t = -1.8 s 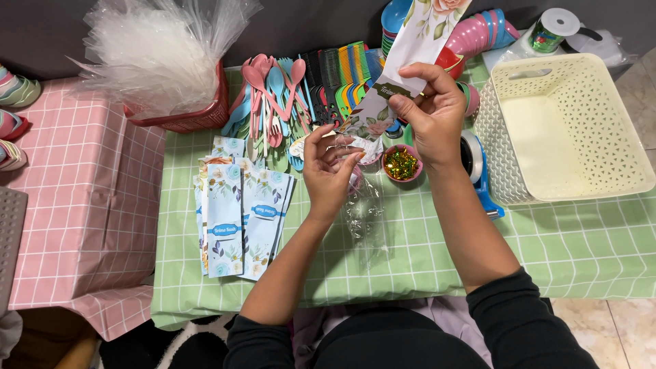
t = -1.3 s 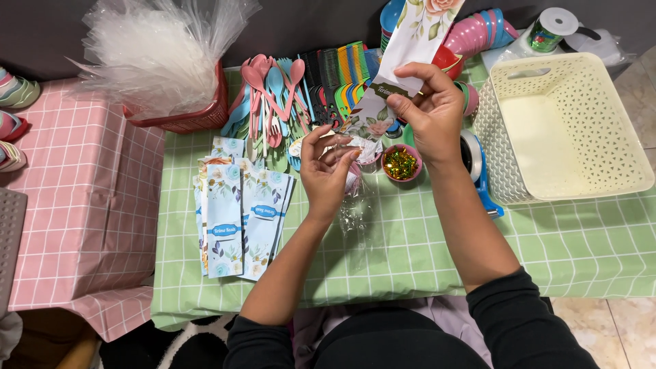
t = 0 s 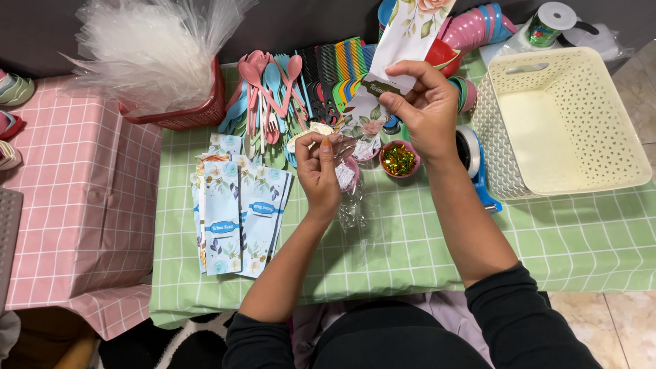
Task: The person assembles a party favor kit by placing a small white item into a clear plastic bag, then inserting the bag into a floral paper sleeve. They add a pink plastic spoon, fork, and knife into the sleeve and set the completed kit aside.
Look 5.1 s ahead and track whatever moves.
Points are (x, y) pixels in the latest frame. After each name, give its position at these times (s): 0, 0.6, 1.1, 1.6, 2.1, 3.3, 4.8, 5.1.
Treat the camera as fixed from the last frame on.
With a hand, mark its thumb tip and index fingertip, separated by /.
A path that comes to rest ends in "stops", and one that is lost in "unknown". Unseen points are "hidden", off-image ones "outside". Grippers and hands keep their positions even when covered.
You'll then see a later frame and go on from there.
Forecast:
floral paper card sleeve: (395, 64) (390, 66) (397, 64) (404, 57) (433, 48) (490, 42) (403, 104) (407, 93)
clear plastic bag: (353, 203) (356, 204) (378, 245) (378, 245) (370, 217) (377, 144) (387, 184) (382, 179)
left hand: (325, 144)/(325, 140) (338, 147)/(330, 137) (354, 154)/(351, 147) (351, 210)/(331, 205) (361, 158)/(362, 158) (390, 127)/(377, 110) (389, 132)/(376, 92) (384, 123)/(376, 93)
right hand: (379, 94)/(389, 74) (375, 97)/(385, 77) (382, 91)/(391, 73) (386, 90)/(394, 71) (415, 79)/(415, 69) (439, 77)/(480, 50) (417, 83)/(422, 92) (433, 72)/(445, 72)

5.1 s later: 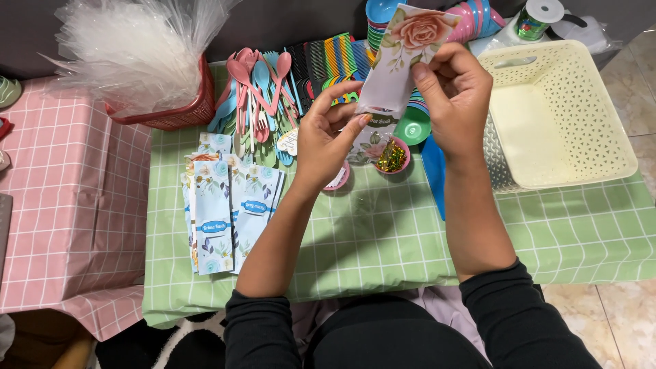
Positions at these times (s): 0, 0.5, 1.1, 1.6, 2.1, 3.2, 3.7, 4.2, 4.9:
floral paper card sleeve: (391, 87) (385, 103) (397, 98) (385, 105) (381, 113) (244, 133) (235, 134) (245, 132) (273, 138)
clear plastic bag: (367, 174) (369, 175) (373, 173) (370, 170) (367, 177) (259, 175) (255, 176) (262, 172) (282, 181)
pink plastic spoon: (250, 87) (250, 87) (250, 87) (250, 87) (250, 87) (250, 87) (250, 87) (244, 78) (284, 31)
left hand: (369, 118)/(360, 87) (372, 119)/(362, 95) (374, 122)/(369, 106) (367, 116)/(354, 88) (371, 118)/(355, 87) (229, 132)/(228, 123) (217, 134)/(215, 127) (227, 133)/(224, 125) (269, 141)/(256, 120)
right hand: (415, 66)/(428, 65) (392, 93)/(403, 72) (400, 95)/(411, 80) (404, 82)/(397, 65) (396, 81)/(432, 14) (346, 106)/(338, 93) (274, 99)/(274, 98) (267, 97)/(269, 89) (272, 63)/(272, 55)

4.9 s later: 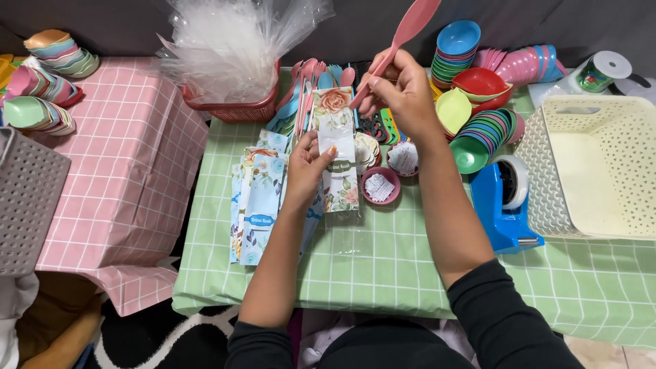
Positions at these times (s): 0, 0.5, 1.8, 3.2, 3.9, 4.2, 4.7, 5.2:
floral paper card sleeve: (336, 148) (347, 151) (352, 142) (287, 134) (287, 134) (297, 138) (329, 143) (347, 145)
clear plastic bag: (341, 190) (348, 192) (357, 177) (301, 168) (301, 169) (309, 174) (333, 180) (345, 183)
pink plastic spoon: (393, 51) (371, 64) (357, 142) (290, 127) (288, 129) (297, 130) (333, 139) (353, 143)
pink plastic fork: hidden hidden hidden hidden hidden (317, 104) (374, 46) (378, 52)
left hand: (334, 149)/(322, 128) (344, 159)/(333, 129) (350, 169)/(343, 119) (292, 144)/(274, 110) (291, 144)/(272, 108) (300, 143)/(285, 111) (331, 150)/(323, 125) (349, 160)/(343, 134)
right hand: (369, 77)/(371, 71) (357, 92)/(359, 89) (352, 98)/(344, 96) (340, 99)/(338, 99) (312, 99)/(307, 104) (327, 76)/(319, 78) (368, 69)/(381, 30) (359, 68)/(365, 59)

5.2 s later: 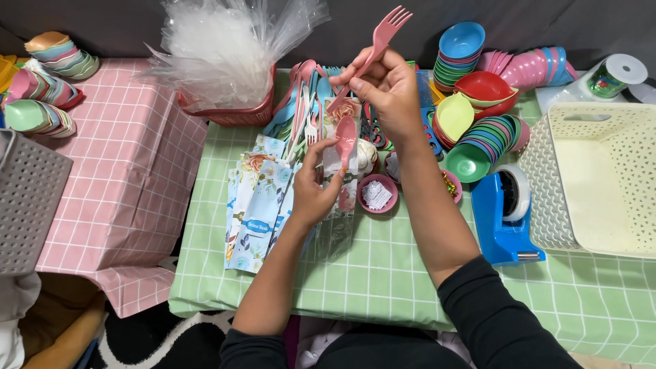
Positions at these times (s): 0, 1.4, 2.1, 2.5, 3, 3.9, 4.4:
floral paper card sleeve: (340, 154) (347, 155) (342, 151) (339, 147) (339, 147) (336, 134) (337, 139)
clear plastic bag: (337, 193) (347, 190) (345, 185) (342, 182) (340, 182) (336, 170) (337, 173)
pink plastic spoon: (345, 152) (353, 155) (350, 152) (348, 149) (348, 149) (342, 137) (343, 142)
pink plastic fork: (369, 59) (341, 120) (337, 148) (336, 148) (334, 149) (331, 139) (331, 143)
left hand: (342, 169)/(336, 143) (348, 180)/(337, 132) (342, 173)/(318, 121) (343, 170)/(300, 116) (344, 171)/(321, 128) (336, 158)/(326, 137) (335, 158)/(328, 145)
right hand: (350, 77)/(356, 67) (337, 112)/(333, 76) (337, 112)/(327, 112) (337, 120)/(325, 106) (343, 123)/(318, 111) (344, 121)/(316, 92) (342, 124)/(311, 103)

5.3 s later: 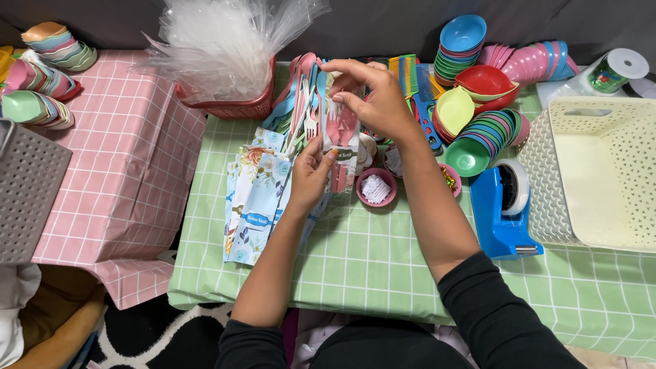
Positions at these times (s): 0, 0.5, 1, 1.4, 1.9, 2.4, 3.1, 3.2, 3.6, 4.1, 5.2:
floral paper card sleeve: (341, 133) (283, 115) (292, 116) (297, 119) (304, 119) (328, 125) (344, 132) (343, 130) (344, 130) (352, 132) (361, 146)
clear plastic bag: (339, 167) (295, 151) (303, 152) (309, 155) (315, 154) (329, 160) (342, 168) (342, 167) (342, 167) (347, 169) (352, 175)
pink plastic spoon: (346, 136) (291, 123) (298, 122) (302, 123) (310, 124) (334, 133) (347, 138) (345, 137) (347, 137) (354, 140) (366, 149)
pink plastic fork: (334, 138) (281, 129) (288, 127) (292, 128) (299, 128) (321, 137) (335, 142) (334, 141) (334, 140) (342, 143) (353, 152)
pink plastic chopstick: hidden (347, 102) (347, 100) (345, 79) (355, 63) (374, 68) (395, 47) (415, 46) (445, 64) (476, 57) (407, 60)
left hand: (334, 152)/(323, 132) (284, 136)/(273, 118) (289, 137)/(280, 117) (294, 137)/(286, 119) (300, 141)/(286, 124) (322, 148)/(323, 139) (334, 154)/(331, 132) (334, 154)/(329, 132) (334, 155)/(325, 131) (339, 158)/(333, 134) (350, 167)/(353, 146)
right hand: (334, 98)/(322, 69) (358, 82)/(344, 77) (353, 110)/(350, 98) (358, 81)/(354, 78) (383, 45)/(382, 30) (384, 48)/(393, 17) (400, 41)/(386, 48) (426, 29)/(411, 27) (435, 38)/(435, 17) (417, 37)/(403, 44) (400, 50)/(398, 61)

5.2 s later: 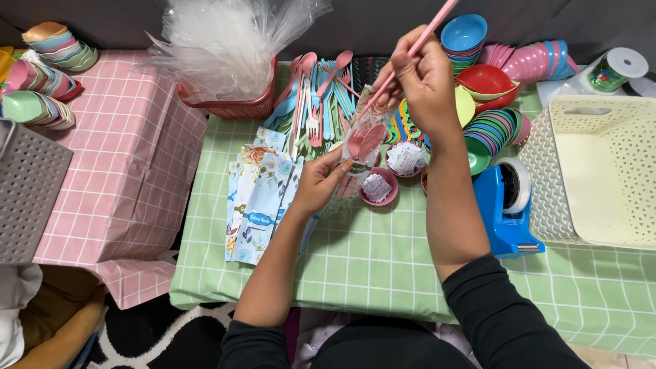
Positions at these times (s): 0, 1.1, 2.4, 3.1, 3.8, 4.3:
floral paper card sleeve: (362, 144) (360, 139) (354, 136) (343, 132) (323, 127) (311, 123)
clear plastic bag: (353, 172) (353, 172) (348, 167) (341, 165) (327, 159) (321, 156)
pink plastic spoon: (366, 147) (365, 143) (358, 138) (347, 136) (331, 132) (321, 130)
pink plastic fork: (354, 150) (353, 147) (347, 142) (339, 140) (322, 134) (310, 131)
pink plastic chopstick: (408, 56) (363, 103) (346, 125) (336, 122) (317, 122) (303, 120)
left hand: (350, 164)/(353, 143) (348, 163)/(347, 138) (342, 157)/(333, 132) (336, 152)/(332, 130) (322, 142)/(316, 132) (311, 140)/(303, 127)
right hand: (401, 46)/(398, 58) (362, 80)/(375, 23) (346, 87)/(350, 83) (341, 127)/(341, 85) (328, 101)/(331, 71) (362, 112)/(359, 112)

